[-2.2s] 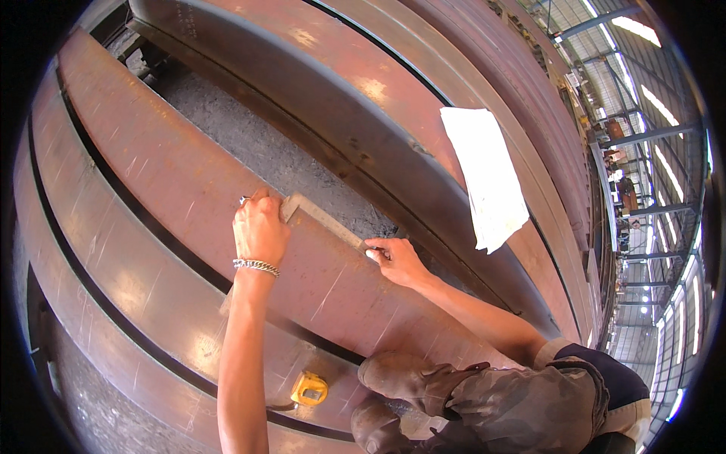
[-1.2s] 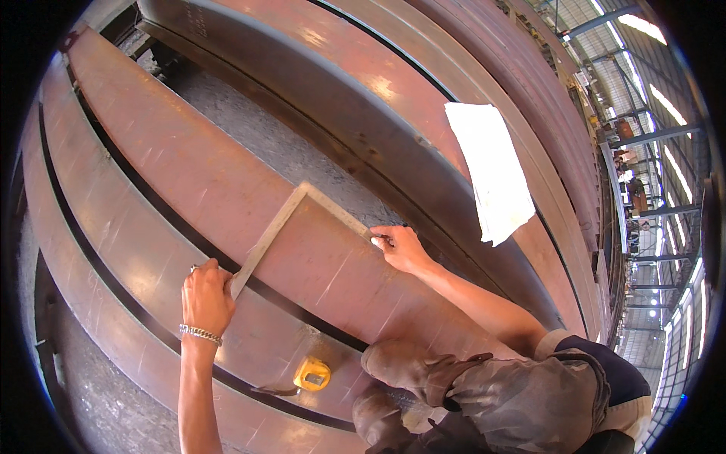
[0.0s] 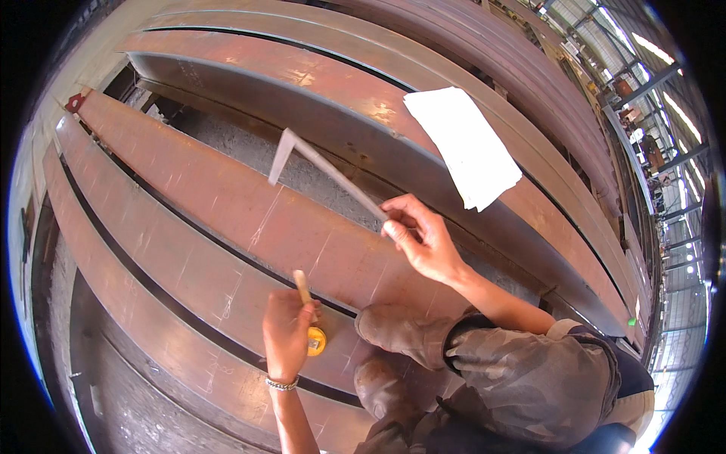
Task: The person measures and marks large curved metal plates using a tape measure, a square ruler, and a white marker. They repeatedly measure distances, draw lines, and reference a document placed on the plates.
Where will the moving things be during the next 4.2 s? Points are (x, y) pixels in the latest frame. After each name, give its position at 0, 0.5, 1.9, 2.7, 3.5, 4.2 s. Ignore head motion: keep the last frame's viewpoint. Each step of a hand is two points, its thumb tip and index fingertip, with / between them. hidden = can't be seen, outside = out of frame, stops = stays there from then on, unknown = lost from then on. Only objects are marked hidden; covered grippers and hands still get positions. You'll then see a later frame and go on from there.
metal L-shaped square ruler: (321, 162) (269, 307) (200, 390) (202, 381) (208, 376) (217, 372)
white chalk marker: (302, 285) (362, 300) hidden hidden (355, 293) (354, 295)
left hand: (311, 305)/(301, 295) (356, 323)/(346, 307) (161, 381)/(171, 366) (166, 368)/(171, 356) (176, 362)/(183, 352) (184, 360)/(192, 350)
right hand: (386, 226)/(383, 213) (346, 324)/(332, 320) (351, 293)/(350, 291) (350, 285)/(352, 285) (346, 303)/(353, 300) (348, 304)/(346, 296)

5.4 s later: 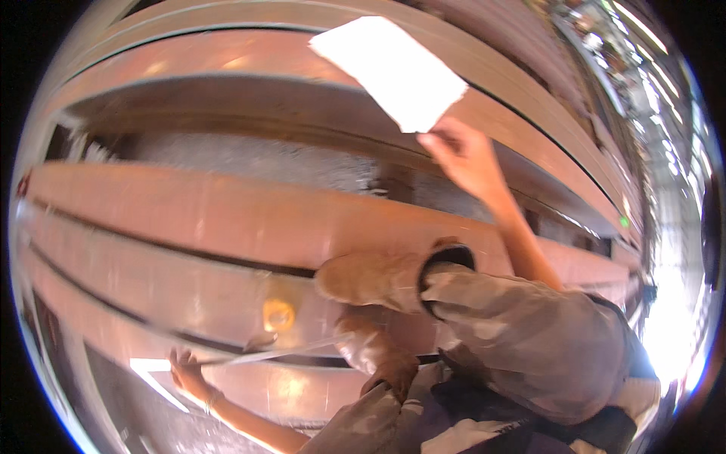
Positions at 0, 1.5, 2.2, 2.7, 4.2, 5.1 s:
metal L-shaped square ruler: (198, 364) (199, 349) stops
yellow tape measure: (278, 314) (278, 314) (329, 306) (420, 272) (389, 275) (392, 272)
white chalk marker: hidden hidden hidden (412, 241) (394, 198) (389, 190)
left hand: (171, 356)/(171, 347) (261, 316)/(230, 310) (333, 314)/(315, 294) (436, 264)/(397, 257) (403, 302)/(383, 279) (401, 304)/(383, 283)
right hand: (425, 138)/(427, 137) (553, 91)/(555, 89) (458, 208)/(456, 199) (415, 258)/(419, 258) (391, 210)/(393, 200) (387, 199)/(389, 196)

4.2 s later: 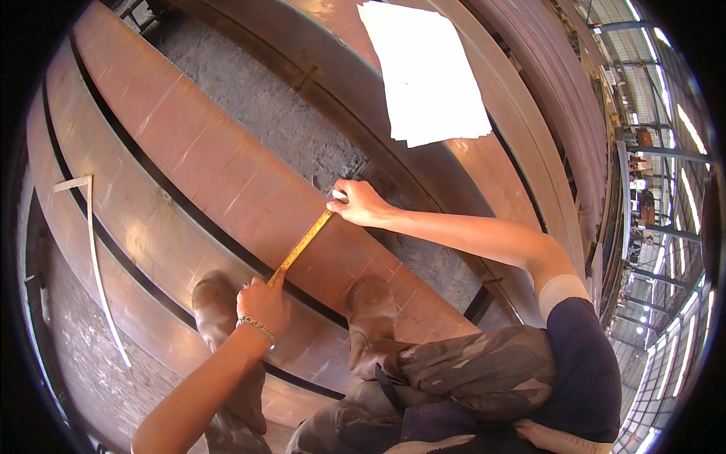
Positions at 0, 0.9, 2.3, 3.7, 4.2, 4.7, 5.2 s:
yellow tape measure: (284, 268) (286, 266) hidden (282, 271) (283, 267) (271, 257) (226, 226)
white chalk marker: (339, 195) (336, 183) (293, 202) (290, 221) (285, 183) (306, 144) (309, 127)
right hand: (328, 205)/(338, 197) (327, 191)/(334, 190) (296, 221)/(303, 223) (297, 237)/(301, 232) (281, 198)/(285, 194) (295, 159)/(301, 159) (296, 142)/(301, 144)

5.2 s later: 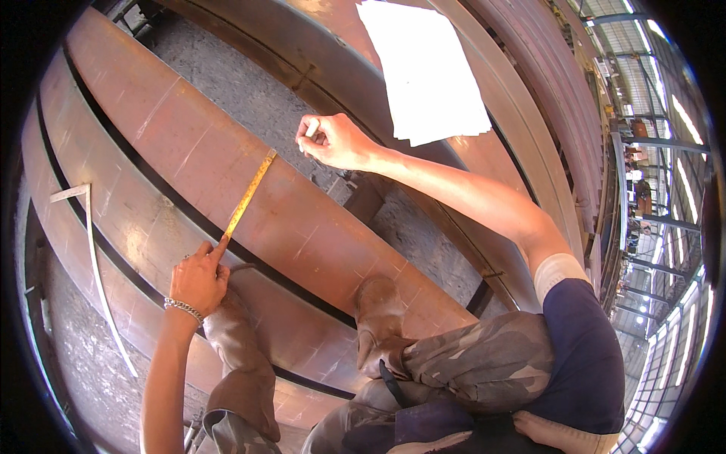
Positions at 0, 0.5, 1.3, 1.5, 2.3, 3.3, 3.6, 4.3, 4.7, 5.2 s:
yellow tape measure: (230, 230) (222, 235) (228, 230) (228, 230) (230, 231) (229, 233) (229, 232) (209, 215) (174, 176) (187, 184)
white chalk marker: (312, 128) (279, 128) (276, 144) (277, 144) (243, 128) (236, 175) (230, 178) (293, 142) (420, 135) (513, 167)
left hand: (221, 269)/(225, 238) (216, 260)/(217, 236) (217, 255)/(218, 236) (217, 257)/(218, 236) (218, 258)/(219, 239) (219, 258)/(222, 239) (218, 258)/(222, 239) (199, 232)/(199, 217) (169, 190)/(168, 175) (175, 201)/(174, 194)
right hand: (300, 143)/(305, 145) (278, 138)/(287, 141) (276, 159)/(287, 156) (277, 160)/(290, 157) (242, 140)/(255, 145) (241, 191)/(251, 182) (232, 188)/(232, 180) (281, 155)/(285, 150) (400, 140)/(404, 136) (487, 162)/(491, 159)

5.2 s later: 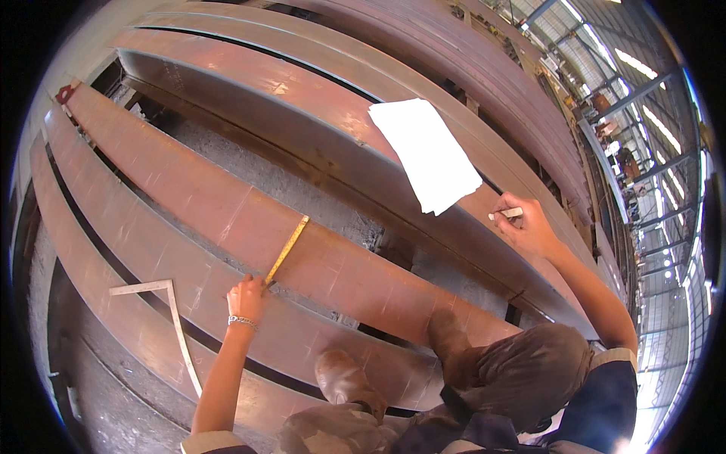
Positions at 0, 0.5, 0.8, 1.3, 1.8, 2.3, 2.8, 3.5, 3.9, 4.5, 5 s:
yellow tape measure: (271, 276) (274, 277) (272, 285) (256, 345) (282, 274) stops
white chalk marker: (508, 213) (389, 199) (328, 207) (323, 215) (320, 216) (319, 217) (316, 217) (295, 207) (268, 229) (277, 230) (276, 233)
left hand: (263, 291)/(260, 286) (266, 292)/(261, 288) (270, 298)/(265, 291) (255, 357)/(245, 345) (274, 294)/(271, 274) (272, 292)/(273, 274) (272, 288)/(272, 277) (270, 295)/(271, 281) (270, 288)/(272, 279) stops
right hand: (495, 216)/(496, 213) (377, 200)/(375, 203) (316, 211)/(321, 212) (308, 224)/(315, 219) (305, 225)/(315, 221) (304, 224)/(312, 221) (302, 224)/(309, 217) (290, 223)/(284, 211) (277, 236)/(277, 235) (278, 241)/(284, 242) (280, 244)/(285, 242)

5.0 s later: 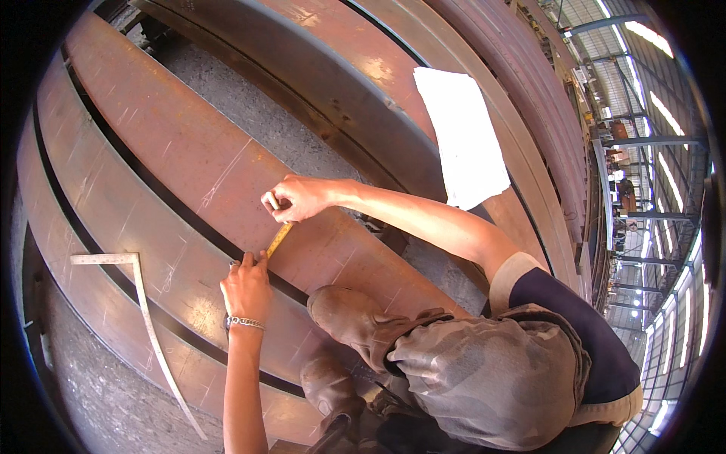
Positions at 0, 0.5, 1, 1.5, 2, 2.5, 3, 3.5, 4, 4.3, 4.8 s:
yellow tape measure: (272, 249) (272, 248) (273, 247) (271, 248) (226, 216) (218, 202) stops
white chalk marker: (273, 202) (273, 206) (277, 192) (312, 145) (300, 140) (283, 136) (274, 136) (274, 140) (272, 141) (250, 138) (223, 155)
left hand: (259, 270)/(260, 256) (259, 269)/(261, 255) (260, 267)/(261, 256) (260, 268)/(260, 253) (216, 238)/(219, 224) (203, 222)/(208, 209) stops
right hand: (276, 217)/(283, 215) (279, 222)/(284, 214) (261, 200)/(265, 198) (289, 144)/(285, 153) (286, 138)/(285, 141) (268, 138)/(266, 145) (255, 139)/(256, 149) (256, 141)/(266, 141) (256, 144)/(266, 143) (233, 144)/(239, 143) (221, 172)/(230, 169)

